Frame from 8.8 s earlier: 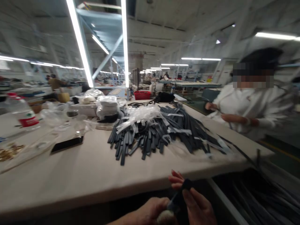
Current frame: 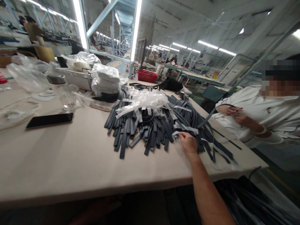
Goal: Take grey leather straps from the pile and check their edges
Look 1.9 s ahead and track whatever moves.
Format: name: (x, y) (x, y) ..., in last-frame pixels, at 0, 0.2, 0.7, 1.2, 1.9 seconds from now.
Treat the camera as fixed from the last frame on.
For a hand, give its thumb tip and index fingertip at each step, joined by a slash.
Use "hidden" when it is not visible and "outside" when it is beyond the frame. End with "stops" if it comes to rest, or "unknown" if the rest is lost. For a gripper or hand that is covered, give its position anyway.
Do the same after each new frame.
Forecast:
short clear plastic sleeve: (176, 135) (186, 135) (194, 158) (143, 188) (134, 193)
left hand: (120, 203)/(122, 197) (122, 215)/(126, 200) (148, 190)/(153, 168) (138, 201)/(141, 194) (135, 212)/(136, 210)
right hand: (180, 133)/(178, 133) (190, 131)/(188, 128) (196, 155)/(189, 149) (153, 162)/(146, 159) (146, 161)/(139, 159)

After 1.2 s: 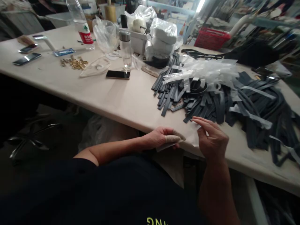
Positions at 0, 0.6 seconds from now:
short clear plastic sleeve: (184, 137) (172, 140)
left hand: (182, 140)/(180, 141) (171, 150)/(169, 151)
right hand: (199, 125)/(191, 120) (189, 124)/(182, 120)

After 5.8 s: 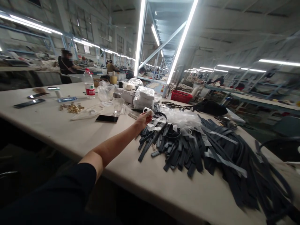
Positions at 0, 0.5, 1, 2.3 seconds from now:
long clear plastic sleeve: hidden (124, 69) (138, 150) (131, 160)
grey leather strap: hidden hidden (182, 211) (150, 213)

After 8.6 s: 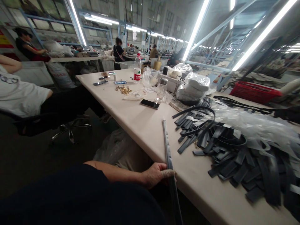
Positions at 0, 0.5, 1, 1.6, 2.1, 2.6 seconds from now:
long clear plastic sleeve: (167, 144) (178, 166) (180, 159) (190, 175) (188, 175) (183, 182)
grey leather strap: (172, 180) (180, 182) (182, 187) (191, 188) (189, 187) (183, 187)
left hand: (177, 175)/(177, 179) (185, 203)/(187, 202) (186, 159)/(189, 164) (193, 168)/(195, 172) (194, 158)/(196, 162) (189, 163)/(190, 169)

